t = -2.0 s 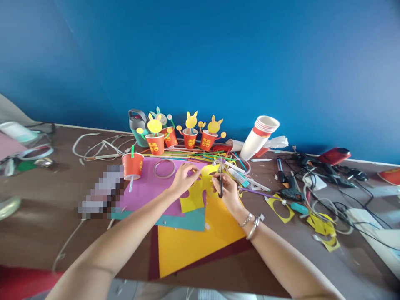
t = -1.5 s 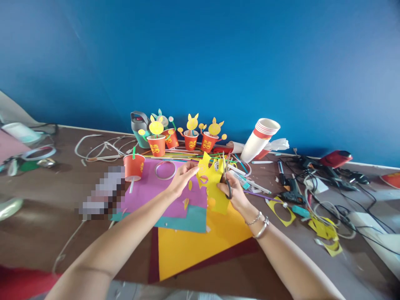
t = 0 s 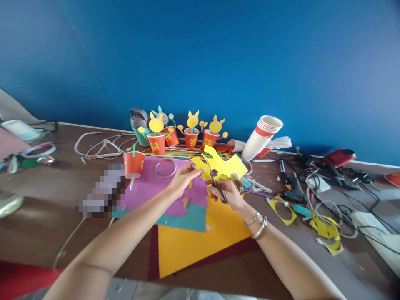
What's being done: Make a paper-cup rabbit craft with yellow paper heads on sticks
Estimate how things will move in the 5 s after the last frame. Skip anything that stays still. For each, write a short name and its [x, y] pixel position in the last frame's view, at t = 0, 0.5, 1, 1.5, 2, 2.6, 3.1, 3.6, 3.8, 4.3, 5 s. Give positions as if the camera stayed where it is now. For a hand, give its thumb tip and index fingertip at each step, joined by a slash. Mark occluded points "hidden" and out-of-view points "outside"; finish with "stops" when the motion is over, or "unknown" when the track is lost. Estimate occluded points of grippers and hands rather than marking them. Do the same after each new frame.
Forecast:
yellow paper scrap with cut-out holes: [219, 165] [221, 168] [211, 168] [211, 174] stops
left hand: [204, 170]/[199, 171] [203, 170]/[198, 172] [195, 162]/[190, 165] [211, 177]/[207, 183] [213, 178]/[209, 185] [212, 179]/[211, 184] [212, 179]/[211, 183] [212, 178]/[212, 182] [211, 177]/[211, 180] [211, 177]/[210, 176] [210, 175]/[209, 177]
right hand: [207, 190]/[204, 185] [208, 187]/[209, 189] [209, 187]/[206, 191] [204, 190]/[205, 195] [204, 189]/[206, 193] stops

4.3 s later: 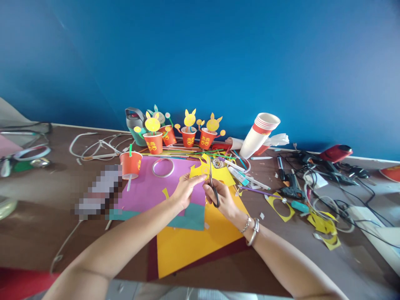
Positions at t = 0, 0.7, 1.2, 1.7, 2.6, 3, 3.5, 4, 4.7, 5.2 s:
left hand: [208, 175]/[208, 175] [207, 174]/[207, 176] [207, 173]/[205, 177] [205, 173]/[202, 177] [201, 171]/[195, 174] [200, 170]/[194, 173] [203, 170]/[204, 171] [203, 171]/[201, 174] [201, 169]/[195, 177] [201, 169]/[201, 176]

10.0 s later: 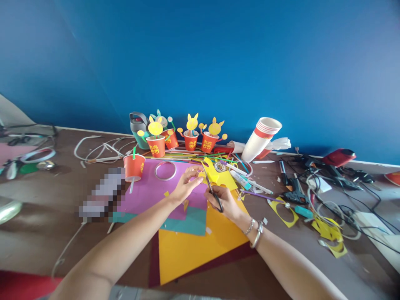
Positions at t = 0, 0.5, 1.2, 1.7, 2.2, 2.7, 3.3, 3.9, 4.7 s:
black-handled scissors: [211, 189] [211, 189] [211, 189] [211, 188] [211, 189] [211, 189] [211, 189] [212, 189] [222, 182]
left hand: [203, 177]/[201, 182] [204, 177]/[205, 183] [204, 177]/[203, 183] [202, 176]/[201, 182] [205, 177]/[203, 183] [203, 176]/[200, 182] [201, 175]/[199, 181] [198, 173]/[196, 179] [197, 172]/[194, 174]
right hand: [202, 196]/[210, 199] [202, 197]/[207, 198] [203, 195]/[211, 200] [203, 195]/[207, 196] [204, 195]/[206, 182] [205, 196]/[206, 184] [204, 197]/[207, 190] [204, 197]/[208, 192] [215, 180]/[219, 176]

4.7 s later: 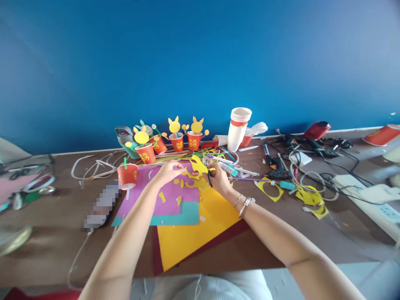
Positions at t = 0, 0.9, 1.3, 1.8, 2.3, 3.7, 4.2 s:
black-handled scissors: [209, 174] [193, 180] [193, 179] [193, 180] [190, 183] stops
left hand: [185, 170]/[183, 172] [185, 175]/[184, 179] [184, 174]/[184, 179] [183, 176]/[181, 181] [179, 177]/[183, 175] [183, 170]/[185, 170] [176, 170]/[183, 165]
right hand: [203, 174]/[207, 170] [205, 190]/[208, 183] [209, 189]/[207, 183] [208, 190]/[205, 185] [213, 176]/[207, 166] [222, 170]/[220, 162] [227, 168]/[225, 165]

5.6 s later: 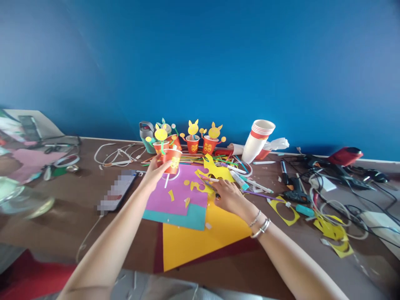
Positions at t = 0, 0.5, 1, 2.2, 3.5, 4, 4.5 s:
red paper cup with bare green stick: [171, 161] [180, 161] [188, 165] stops
small white and teal glue bottle: [240, 182] [240, 182] [240, 182] [240, 182] [216, 175] [219, 174] [215, 179]
left hand: [171, 161]/[164, 153] [188, 171]/[191, 165] [202, 191]/[202, 188] [203, 186]/[201, 189] [195, 184]/[201, 185] [199, 184]/[201, 178] [206, 189]/[205, 181]

